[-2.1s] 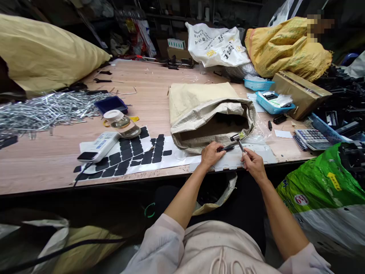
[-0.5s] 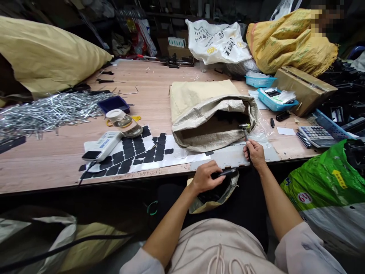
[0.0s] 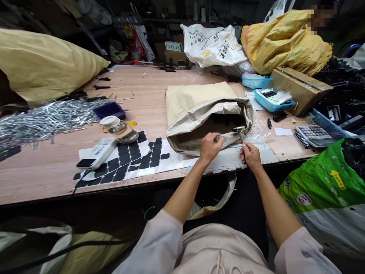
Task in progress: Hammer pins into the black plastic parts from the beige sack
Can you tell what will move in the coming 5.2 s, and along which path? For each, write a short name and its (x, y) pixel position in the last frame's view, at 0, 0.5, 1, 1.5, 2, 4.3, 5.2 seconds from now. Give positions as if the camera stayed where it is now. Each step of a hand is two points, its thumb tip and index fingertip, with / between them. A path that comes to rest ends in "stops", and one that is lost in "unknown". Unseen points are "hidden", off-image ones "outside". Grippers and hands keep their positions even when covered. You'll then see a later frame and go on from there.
small metal hammer: (242, 140) (242, 139) (242, 139) (243, 139) (238, 149) (243, 138) (239, 148)
left hand: (221, 139)/(221, 137) (220, 121)/(220, 117) (217, 121)/(218, 118) (221, 155)/(223, 149) (222, 154)/(223, 150) unknown
right hand: (241, 143)/(239, 144) (242, 142)/(239, 144) (242, 143)/(239, 144) (242, 142)/(240, 144) (242, 157)/(239, 154) (243, 141)/(241, 144) (243, 154)/(240, 152)

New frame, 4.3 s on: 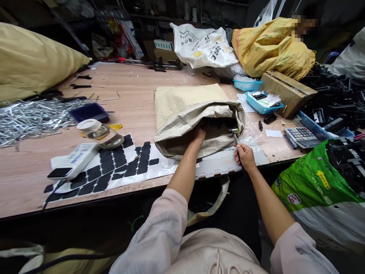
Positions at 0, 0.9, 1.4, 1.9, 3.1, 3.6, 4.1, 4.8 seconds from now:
small metal hammer: (236, 141) (232, 151) (231, 151) (231, 145) (236, 141) (236, 142) (234, 147) (229, 153)
right hand: (235, 144)/(234, 147) (236, 158)/(233, 155) (234, 158)/(231, 156) (232, 148)/(231, 149) (236, 145)/(235, 148) (236, 145)/(234, 147) (234, 153)/(232, 154) (233, 161)/(230, 160)

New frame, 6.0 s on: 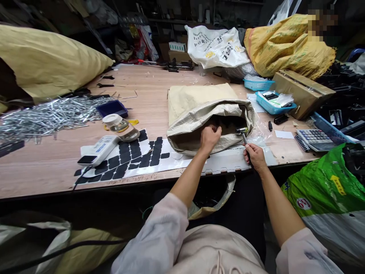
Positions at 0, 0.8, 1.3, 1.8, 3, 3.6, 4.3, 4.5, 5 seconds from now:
small metal hammer: (245, 141) (245, 140) (242, 148) (236, 151) (242, 141) (244, 141) (239, 147) (236, 150) (231, 153)
left hand: (220, 128)/(218, 132) (221, 148)/(221, 146) (220, 153)/(222, 150) (220, 153)/(223, 150) (225, 136)/(225, 136) (228, 124)/(227, 122) (220, 154)/(221, 150) stops
right hand: (244, 144)/(243, 146) (245, 144)/(243, 145) (243, 153)/(240, 153) (239, 158)/(236, 157) (242, 146)/(240, 147) (243, 145)/(241, 147) (240, 153)/(238, 153) (240, 157)/(237, 156) (236, 158)/(233, 156)

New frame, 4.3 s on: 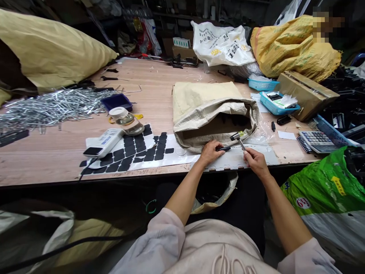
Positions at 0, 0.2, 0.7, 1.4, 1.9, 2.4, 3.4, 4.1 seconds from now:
small metal hammer: (242, 145) (240, 148) (234, 151) (245, 140) (244, 140) (245, 138) (237, 151) (240, 141)
black plastic part: (224, 148) (223, 149) (223, 149) (221, 168) hidden hidden hidden hidden
left hand: (223, 152)/(224, 148) (224, 153)/(224, 149) (224, 153)/(225, 149) (220, 170)/(221, 167) (228, 121)/(224, 125) unknown
right hand: (243, 152)/(240, 152) (243, 156)/(240, 154) (239, 156)/(236, 155) (245, 144)/(243, 146) (244, 144)/(242, 146) (245, 143)/(243, 146) (242, 158)/(238, 155) (241, 146)/(239, 147)

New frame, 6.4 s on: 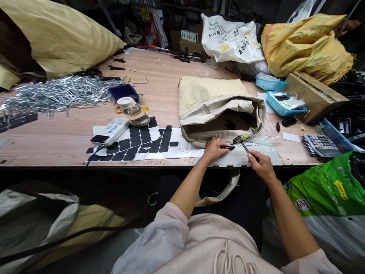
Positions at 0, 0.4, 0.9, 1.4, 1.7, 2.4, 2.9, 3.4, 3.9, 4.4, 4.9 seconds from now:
small metal hammer: (245, 147) (242, 147) (251, 139) (250, 139) (251, 138) (248, 142) (244, 149) (243, 142) (252, 139) stops
black plastic part: (230, 124) (230, 124) (230, 124) (230, 124) (234, 123) (227, 147) (227, 146) (227, 147) (216, 175) hidden hidden
left hand: (228, 150)/(229, 147) (228, 150)/(229, 147) (227, 155)/(228, 150) (231, 131)/(234, 129) (232, 130)/(236, 126) (226, 150)/(227, 146) (226, 149)/(227, 146) (226, 149)/(227, 146) (221, 178)/(220, 176) (238, 121)/(241, 118) (237, 120)/(239, 118)
right hand: (248, 155)/(245, 153) (245, 155)/(242, 153) (250, 143)/(247, 145) (250, 143)/(247, 145) (251, 143)/(247, 145) (248, 147)/(245, 148) (247, 155)/(245, 154) (245, 148)/(243, 149) (252, 143)/(249, 144) stops

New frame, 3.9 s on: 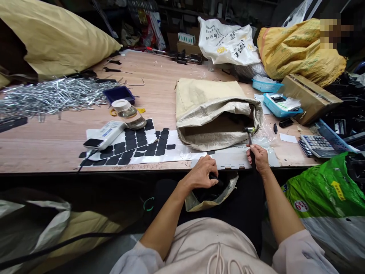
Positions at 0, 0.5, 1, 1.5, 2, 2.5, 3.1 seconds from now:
small metal hammer: (250, 141) (249, 140) (249, 139) (249, 140) (244, 147) (239, 148) (235, 151)
left hand: (219, 181)/(218, 179) (236, 123)/(239, 119) (235, 122)/(237, 119) (226, 152)/(228, 146) (225, 150)/(228, 148) stops
right hand: (250, 145)/(247, 146) (249, 145)/(246, 147) (249, 144)/(246, 147) (248, 145)/(246, 147) (246, 155)/(244, 156) (242, 156)/(239, 155) (240, 155)/(238, 154)

